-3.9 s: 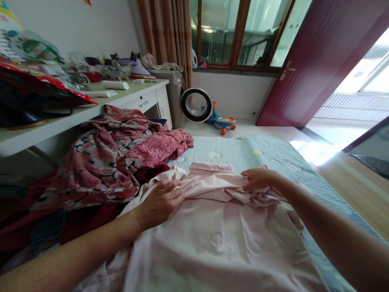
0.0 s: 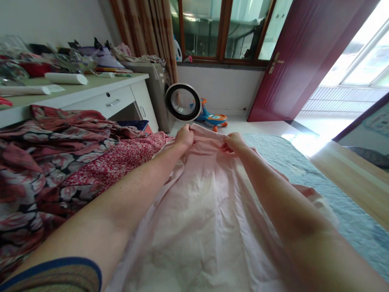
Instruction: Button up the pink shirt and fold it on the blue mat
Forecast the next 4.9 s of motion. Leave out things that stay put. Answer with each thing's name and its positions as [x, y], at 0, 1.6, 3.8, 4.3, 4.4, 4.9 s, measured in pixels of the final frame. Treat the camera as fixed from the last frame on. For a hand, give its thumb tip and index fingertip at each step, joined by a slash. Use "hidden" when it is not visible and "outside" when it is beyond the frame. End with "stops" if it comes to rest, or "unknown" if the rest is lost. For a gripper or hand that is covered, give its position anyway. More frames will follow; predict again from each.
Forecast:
pink shirt: [205, 207] [212, 224] [206, 228] [208, 234] stops
pile of red floral clothes: [58, 166] hidden hidden [46, 174] [41, 176] [16, 189]
right hand: [223, 140]/[222, 142] [266, 193]/[262, 179] [227, 207]/[227, 193] stops

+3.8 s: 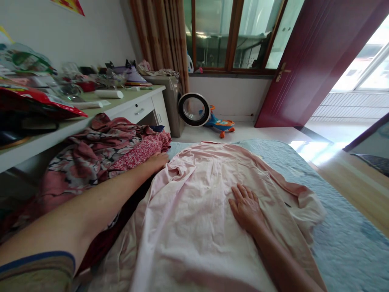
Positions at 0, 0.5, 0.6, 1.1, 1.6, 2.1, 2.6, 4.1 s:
pink shirt: [214, 215] [215, 220] [214, 220] [214, 219] [213, 225] [220, 231] [221, 233] [222, 238]
pile of red floral clothes: hidden [104, 163] [103, 164] [100, 168] [97, 171] [98, 165] stops
right hand: [232, 199]/[232, 188] [232, 198]/[233, 188] [232, 198]/[233, 188] [232, 199]/[233, 188] [234, 201]/[234, 189] [298, 211]/[305, 200] [332, 184]/[321, 175] outside/[362, 289]

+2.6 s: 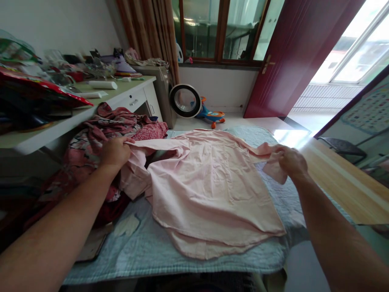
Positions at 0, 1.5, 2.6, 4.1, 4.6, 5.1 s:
left hand: [129, 147]/[133, 144] [134, 212]/[140, 199] [183, 261]/[191, 254] [161, 157]/[158, 158] [177, 141]/[174, 134] [174, 136]/[173, 134]
right hand: [284, 151]/[280, 147] [290, 208]/[291, 205] [236, 259]/[233, 261] unknown

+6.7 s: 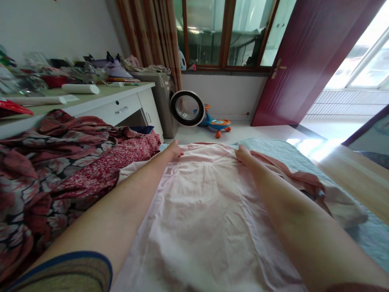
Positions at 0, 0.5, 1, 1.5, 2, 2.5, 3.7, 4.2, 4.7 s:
pink shirt: [205, 213] [205, 214] [206, 210] [205, 211] [205, 210] [204, 208] [204, 204] stops
left hand: [184, 151]/[178, 141] [192, 152]/[188, 154] unknown

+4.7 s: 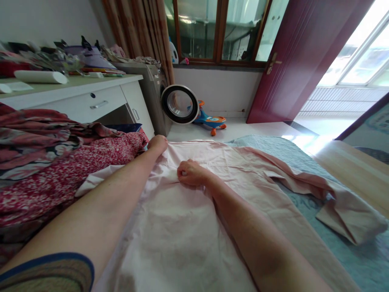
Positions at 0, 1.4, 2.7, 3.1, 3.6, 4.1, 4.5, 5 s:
pink shirt: [199, 211] [197, 213] [199, 235] [194, 250] [204, 260] [209, 283] outside outside
left hand: [167, 143]/[167, 144] [190, 158]/[183, 149] [180, 196]/[176, 178] [139, 189]/[143, 180] [128, 195]/[141, 179] [84, 283]/[99, 237] [64, 288]/[79, 257] outside/[63, 282]
right hand: [182, 177]/[180, 179] [205, 153]/[210, 145] [218, 187]/[219, 174] [182, 224]/[186, 198] [153, 287]/[156, 242] unknown

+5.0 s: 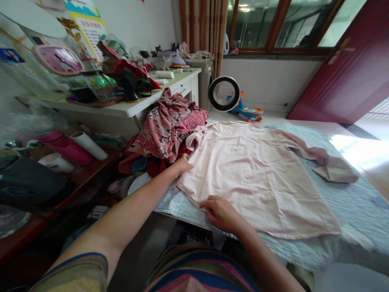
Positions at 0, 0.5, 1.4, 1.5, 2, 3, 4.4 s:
left hand: [192, 167]/[190, 157] [187, 178]/[191, 174] [215, 224]/[216, 224] [224, 227]/[221, 227] [226, 231]/[228, 234] [237, 236]/[244, 215] [280, 247]/[282, 245]
right hand: [211, 213]/[200, 211] [223, 220]/[221, 220] [254, 234]/[251, 240] [252, 230]/[250, 233] [252, 238]/[253, 242] [262, 232]/[275, 212] [310, 237]/[333, 223]

